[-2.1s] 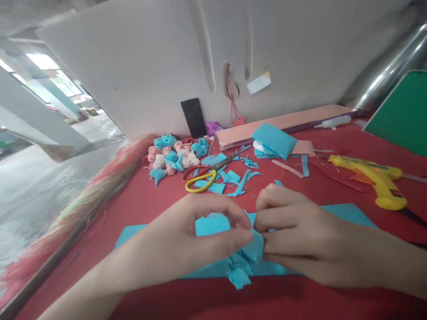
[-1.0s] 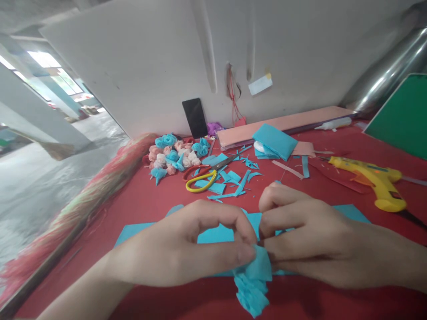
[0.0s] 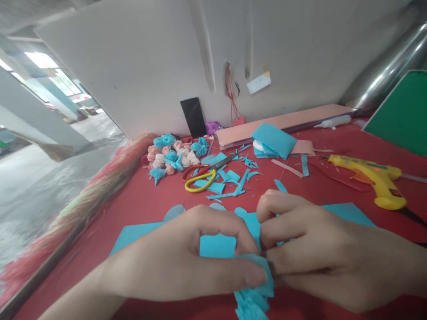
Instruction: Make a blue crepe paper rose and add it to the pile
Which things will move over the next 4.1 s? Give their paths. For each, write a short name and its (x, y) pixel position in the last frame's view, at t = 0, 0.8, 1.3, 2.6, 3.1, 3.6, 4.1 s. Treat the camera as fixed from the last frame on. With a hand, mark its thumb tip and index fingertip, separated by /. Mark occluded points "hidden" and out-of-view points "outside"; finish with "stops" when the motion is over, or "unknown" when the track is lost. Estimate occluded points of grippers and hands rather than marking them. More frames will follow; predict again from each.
blue crepe paper rose: (254, 292) (255, 292) (250, 288) (240, 255) (248, 237) (252, 218) (259, 232)
left hand: (262, 280)/(255, 281) (269, 278)/(261, 294) (271, 264)/(258, 277) (253, 269)/(261, 274) (269, 297)/(277, 209) (269, 242)/(259, 198) (277, 261)/(264, 203)
right hand: (264, 263)/(282, 295) (266, 288)/outside (267, 281)/(271, 316) (256, 263)/(265, 300) (258, 243)/(264, 272) (260, 224)/(269, 264) (260, 241)/(279, 285)

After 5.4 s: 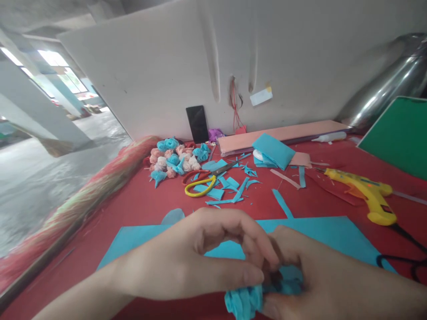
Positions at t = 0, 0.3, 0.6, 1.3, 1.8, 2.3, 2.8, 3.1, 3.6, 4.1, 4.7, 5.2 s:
blue crepe paper rose: (245, 300) (243, 299) (239, 287) (237, 264) (242, 289) (260, 307) (265, 305) (268, 297) (278, 275) (281, 269) (261, 230) (258, 216)
left hand: (268, 277)/(282, 277) (266, 273)/(281, 273) (263, 260)/(282, 264) (258, 261)/(276, 263) (260, 256)/(287, 262) (262, 299)/(273, 308) (266, 287)/(263, 291) (266, 267)/(265, 275) (256, 244)/(261, 255) (258, 243)/(274, 250) (245, 234)/(251, 206) (241, 221)/(245, 192)
right hand: (254, 306)/(252, 310) (252, 304)/(245, 312) (247, 292)/(250, 304) (239, 269)/(254, 295) (244, 295)/(252, 308) (248, 310)/outside (253, 303)/(300, 295) (249, 289)/(293, 293) (249, 268)/(294, 284) (254, 272)/(281, 289) (262, 238)/(253, 264) (261, 223)/(258, 253)

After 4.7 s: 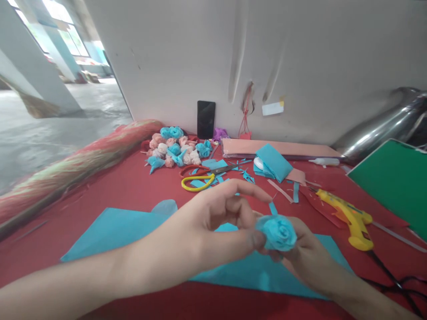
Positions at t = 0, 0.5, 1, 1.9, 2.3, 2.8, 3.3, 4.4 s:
blue crepe paper rose: (278, 234) (273, 220) (268, 223) (268, 232) (284, 252) (325, 198) (338, 162) (273, 263)
left hand: (262, 235)/(274, 208) (257, 222)/(266, 194) (274, 236)/(275, 198) (261, 241)/(276, 200) (264, 266)/(287, 215) (265, 231)/(272, 236) (252, 256)/(254, 273) (272, 278)/(296, 273)
right hand: (278, 241)/(258, 266) (275, 227)/(263, 256) (266, 229)/(260, 261) (256, 243)/(259, 262) (281, 249)/(248, 253) (301, 205)/(287, 231) (321, 163)/(314, 179) (286, 282)/outside

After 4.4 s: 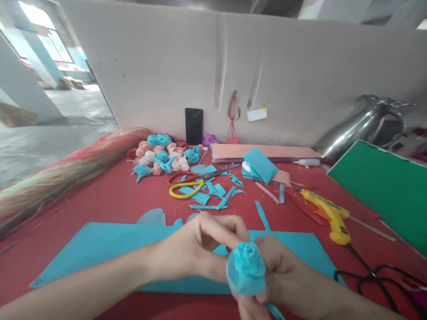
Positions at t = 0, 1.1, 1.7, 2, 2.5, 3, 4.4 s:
blue crepe paper rose: (247, 267) (243, 236) (248, 218) (245, 229) (241, 234) (245, 232) (232, 233)
left hand: (248, 282)/(265, 274) (252, 240)/(244, 241) (248, 239)/(252, 242) (253, 257)/(246, 260) (247, 255)/(241, 259) (251, 245)/(246, 255) (237, 217)/(240, 228)
right hand: (252, 285)/outside (244, 240)/(237, 257) (239, 231)/(237, 270) (243, 249)/(235, 294) (233, 253)/(226, 275) (240, 243)/(234, 257) (235, 226)/(227, 237)

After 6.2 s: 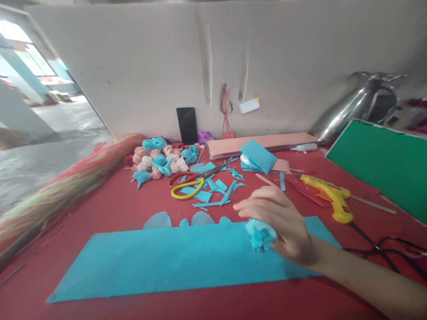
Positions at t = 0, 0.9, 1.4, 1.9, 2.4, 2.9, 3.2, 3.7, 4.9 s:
blue crepe paper rose: (260, 235) (255, 203) (238, 225) (235, 245) (243, 202) (241, 191) (241, 191) (239, 193) (221, 278)
right hand: (262, 221)/(239, 220) (249, 209)/(239, 223) (239, 231)/(239, 259) (234, 245)/(241, 275) (240, 210)/(237, 228) (238, 196)/(235, 213) (237, 197)/(233, 212) (240, 200)/(234, 214) (238, 262)/(230, 260)

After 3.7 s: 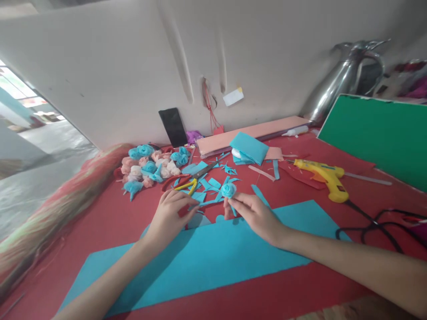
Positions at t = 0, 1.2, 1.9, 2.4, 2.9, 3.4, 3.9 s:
blue crepe paper rose: (228, 191) (217, 283) (219, 281) (219, 280) (217, 283) stops
left hand: (199, 206)/(199, 207) (228, 198)/(234, 198) (258, 189)/(262, 186) (259, 187)/(262, 186) (259, 187)/(263, 186) (259, 186)/(261, 187) (257, 181)/(257, 183)
right hand: (230, 198)/(225, 214) (233, 263)/(226, 262) (234, 267)/(230, 262) (235, 265)/(230, 262) (235, 266)/(227, 263) stops

